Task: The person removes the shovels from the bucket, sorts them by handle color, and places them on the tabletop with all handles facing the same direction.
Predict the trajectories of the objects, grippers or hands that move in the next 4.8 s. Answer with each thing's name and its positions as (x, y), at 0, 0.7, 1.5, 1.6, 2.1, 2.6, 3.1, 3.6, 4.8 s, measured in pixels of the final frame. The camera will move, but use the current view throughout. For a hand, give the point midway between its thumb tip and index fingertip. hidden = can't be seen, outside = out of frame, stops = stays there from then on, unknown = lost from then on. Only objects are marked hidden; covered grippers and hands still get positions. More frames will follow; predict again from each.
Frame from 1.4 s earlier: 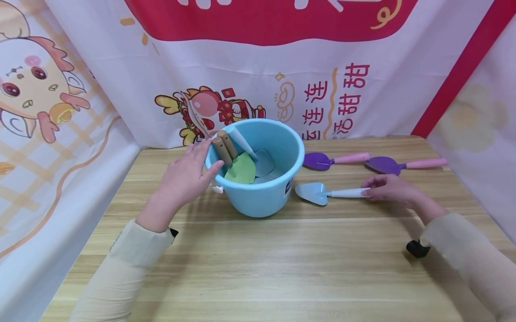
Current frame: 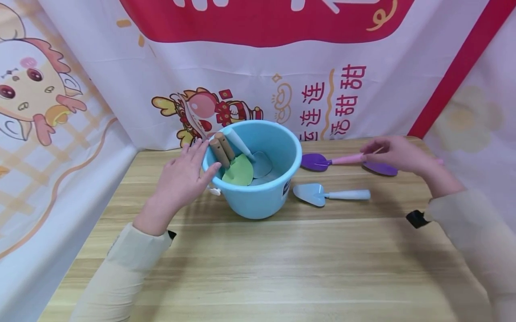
light blue rounded shovel: (251, 157) (251, 157) (251, 157) (251, 157) (251, 157) (251, 157) (250, 155) (253, 155) (261, 155)
right hand: (356, 157) (319, 118) (264, 105) (257, 107) (237, 125) (231, 137) (226, 138) (234, 135) (247, 137)

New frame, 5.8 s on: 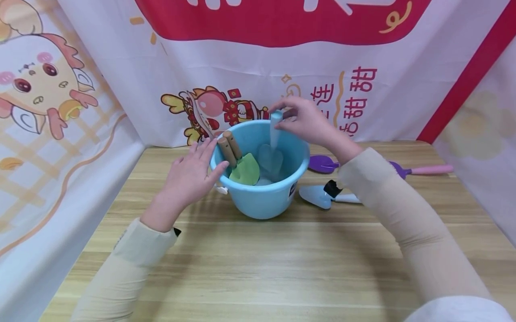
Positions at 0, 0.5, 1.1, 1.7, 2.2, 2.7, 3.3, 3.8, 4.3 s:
light blue rounded shovel: (273, 145) (279, 134) (287, 126) (309, 114) (332, 109) (363, 113) (389, 125) (407, 144) (424, 154)
right hand: (268, 119) (281, 107) (298, 96) (338, 84) (373, 80) (412, 83) (443, 100) (460, 122) (473, 137)

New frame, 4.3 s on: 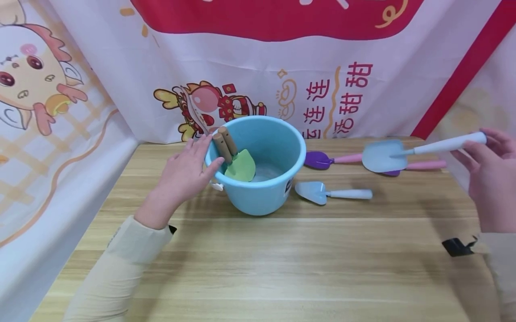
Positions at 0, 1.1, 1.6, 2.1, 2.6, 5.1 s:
light blue rounded shovel: (418, 150) (438, 180) (438, 190) (439, 195) (437, 201) (425, 203)
right hand: (467, 133) (474, 166) (470, 176) (464, 182) (457, 189) (457, 189)

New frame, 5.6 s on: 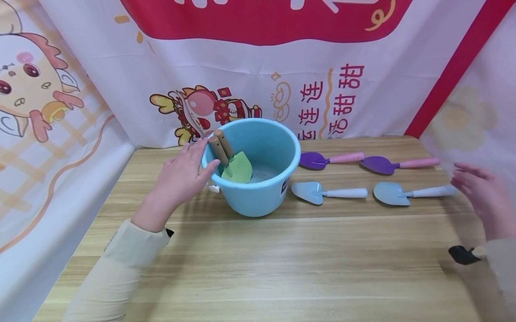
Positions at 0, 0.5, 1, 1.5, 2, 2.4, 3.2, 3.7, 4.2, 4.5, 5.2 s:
wide green shovel with wooden handle: (232, 157) (232, 157) (232, 157) (232, 157) (232, 157) (232, 157) (232, 157) (232, 157) (231, 157) (233, 155) (244, 154)
right hand: (448, 169) (450, 141) (420, 111) (368, 108) (310, 111) (268, 124) (220, 142) (215, 142) (214, 145) (218, 144) (231, 137)

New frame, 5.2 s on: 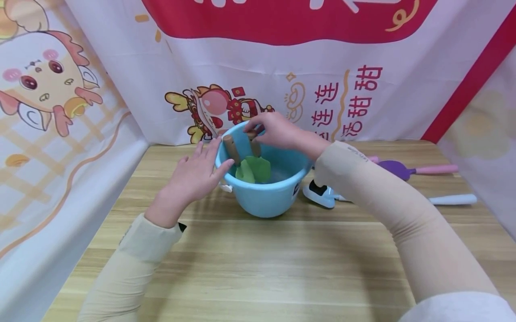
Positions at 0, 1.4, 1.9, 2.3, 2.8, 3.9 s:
wide green shovel with wooden handle: (256, 155) (281, 135) (288, 128) (295, 126) (310, 124) (355, 152)
right hand: (245, 137) (277, 110) (297, 99) (316, 97) (341, 95) (402, 131)

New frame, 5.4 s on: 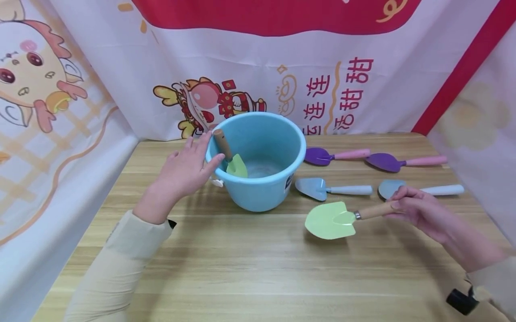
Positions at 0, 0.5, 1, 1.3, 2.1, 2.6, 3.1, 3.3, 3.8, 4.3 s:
wide green shovel with wooden handle: (356, 216) (350, 228) (346, 236) (343, 239) (344, 243) stops
right hand: (392, 202) (382, 217) (380, 228) (376, 232) (371, 236) (372, 229) (374, 206) (375, 188) (363, 140) (322, 121)

